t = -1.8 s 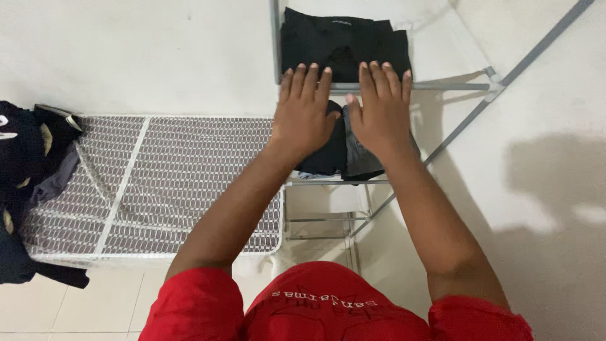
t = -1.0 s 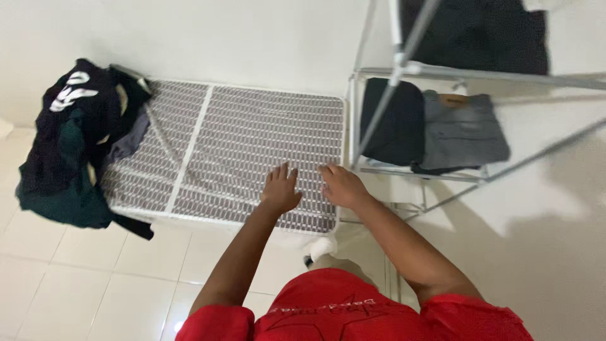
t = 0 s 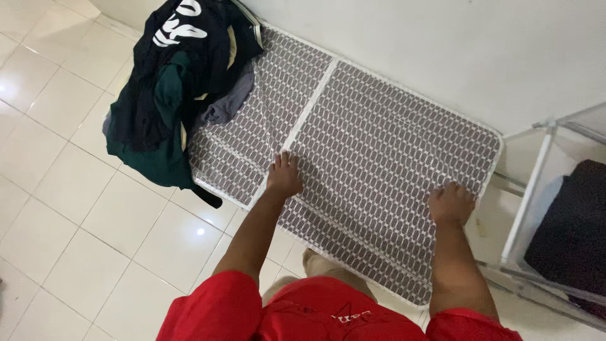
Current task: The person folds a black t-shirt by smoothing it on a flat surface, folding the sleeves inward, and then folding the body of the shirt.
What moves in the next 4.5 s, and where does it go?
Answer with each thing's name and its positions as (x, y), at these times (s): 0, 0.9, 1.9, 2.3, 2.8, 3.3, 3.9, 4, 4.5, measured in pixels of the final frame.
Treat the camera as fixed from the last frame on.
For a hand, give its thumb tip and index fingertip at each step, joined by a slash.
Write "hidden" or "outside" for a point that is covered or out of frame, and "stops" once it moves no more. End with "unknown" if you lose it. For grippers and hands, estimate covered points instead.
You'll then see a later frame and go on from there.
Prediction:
black t-shirt with white script lettering: (170, 47) (170, 47) (170, 47) (208, 55) (234, 55) (256, 65) (287, 69) (285, 76) (246, 95)
left hand: (301, 178)/(293, 155) (320, 117)/(304, 91) (248, 110)/(229, 83) (268, 101)/(265, 94) (273, 115)/(254, 90) (249, 103)/(248, 97) (295, 118)/(290, 123) (288, 111)/(288, 117) (268, 83)/(267, 85)
right hand: (438, 189)/(455, 185) (462, 132)/(483, 123) (270, 133)/(274, 115) (290, 96)/(281, 106) (314, 72)/(304, 71) (352, 43)/(351, 42) (389, 39)/(380, 37) (360, 56)/(358, 56) (288, 105)/(293, 94)

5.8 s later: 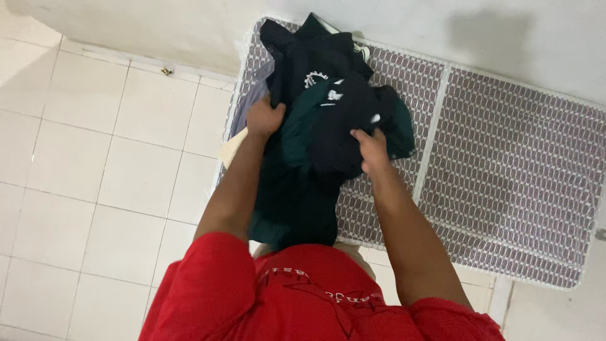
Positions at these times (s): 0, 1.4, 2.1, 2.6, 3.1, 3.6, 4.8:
black t-shirt with white script lettering: (346, 123) (363, 115) (359, 102) (383, 137) (413, 160) (402, 147) (406, 143)
black polo shirt with gear logo: (303, 66) (312, 73) (225, 28) stops
left hand: (284, 103)/(269, 91) (331, 115)/(294, 76) (380, 131)/(377, 124) (372, 121)/(386, 84) (332, 147)/(328, 136) (345, 99)/(340, 86) (339, 99)/(328, 109)
right hand: (352, 131)/(361, 125) (377, 102)/(399, 104) (396, 88)/(378, 87) (425, 100)/(416, 95) (464, 148)/(466, 128) (476, 141)/(506, 128) (492, 139)/(515, 136)

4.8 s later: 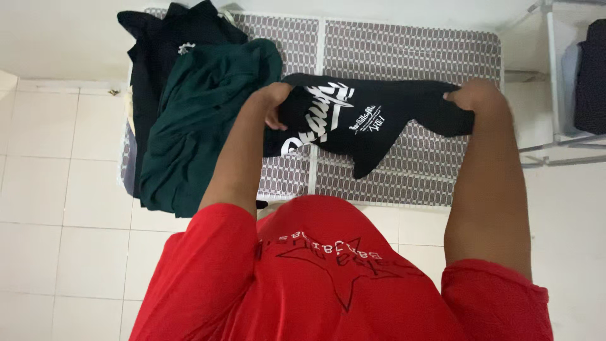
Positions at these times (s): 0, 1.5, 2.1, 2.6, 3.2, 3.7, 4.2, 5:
black t-shirt with white script lettering: (365, 116) (333, 114) (339, 122) (336, 125) (331, 141) (332, 137) (359, 19) (344, 104)
left hand: (292, 87)/(287, 99) (280, 106)/(267, 101) (310, 72)/(309, 43) (316, 75)/(319, 52) (295, 103)/(293, 79) (282, 101)/(277, 78) unknown
right hand: (446, 97)/(467, 90) (398, 113)/(401, 102) (397, 102)/(407, 82) (393, 105)/(402, 100) (398, 126)/(401, 115) (401, 118)/(413, 113) (458, 58)/(463, 32) (387, 159)/(402, 142)

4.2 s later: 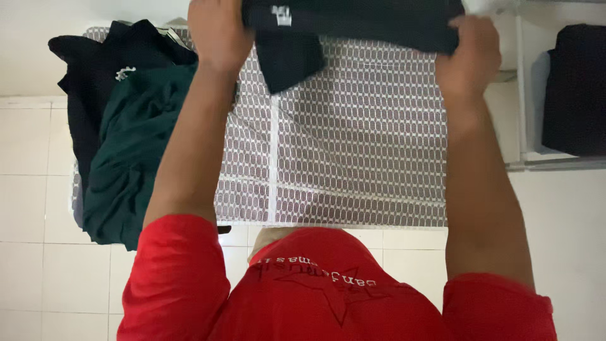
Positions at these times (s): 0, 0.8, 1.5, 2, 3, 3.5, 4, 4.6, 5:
black t-shirt with white script lettering: (341, 24) (335, 109) (338, 114) (341, 136) (343, 132) (346, 123) (342, 118) (346, 113) (343, 120)
right hand: (448, 57)/(451, 30) (383, 161)/(397, 141) (383, 145)/(387, 143) (368, 177)/(379, 183) (401, 90)/(403, 88) (421, 71)/(434, 59) (422, 59)/(430, 60) (432, 50)/(441, 54) (433, 54)/(436, 55)

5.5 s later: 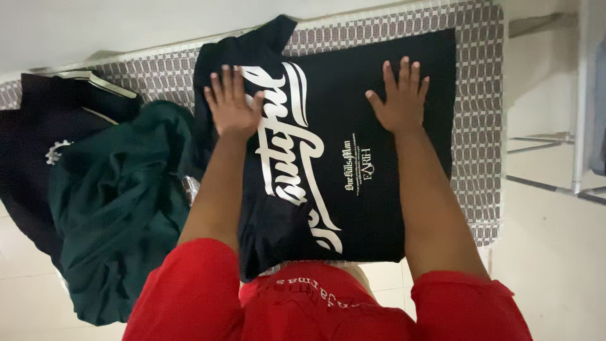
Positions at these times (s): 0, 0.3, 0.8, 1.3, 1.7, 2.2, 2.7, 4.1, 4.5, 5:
black t-shirt with white script lettering: (329, 147) (329, 147) (329, 147) (329, 147) (315, 155) (319, 160) (315, 162) (334, 150) stops
left hand: (262, 93)/(236, 69) (268, 113)/(240, 86) (279, 206)/(255, 173) (302, 256)/(275, 212) (276, 252)/(267, 233) (255, 253)/(252, 247) (252, 282)/(239, 278) (258, 181)/(231, 159) (253, 120)/(225, 100) (235, 96)/(202, 82)
right hand: (367, 95)/(387, 65) (355, 114)/(375, 83) (369, 200)/(389, 173) (370, 232)/(386, 204) (414, 230)/(434, 211) (448, 253)/(450, 244) (449, 251)/(461, 242) (391, 178)/(422, 158) (357, 139)/(379, 109) (360, 126)/(384, 97)

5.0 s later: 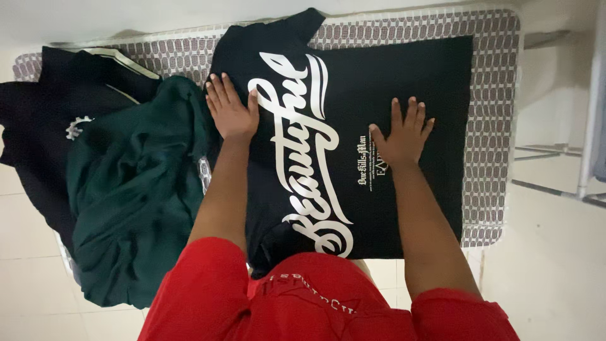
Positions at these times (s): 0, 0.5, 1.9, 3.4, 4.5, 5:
left hand: (254, 91)/(222, 75) (313, 90)/(295, 62) (253, 170)/(228, 147) (260, 151)/(231, 126) (268, 80)/(237, 52) (297, 178)/(277, 151)
right hand: (373, 127)/(398, 100) (333, 94)/(347, 65) (390, 159)/(415, 135) (348, 154)/(367, 125) (397, 82)/(428, 55) (346, 176)/(360, 147)

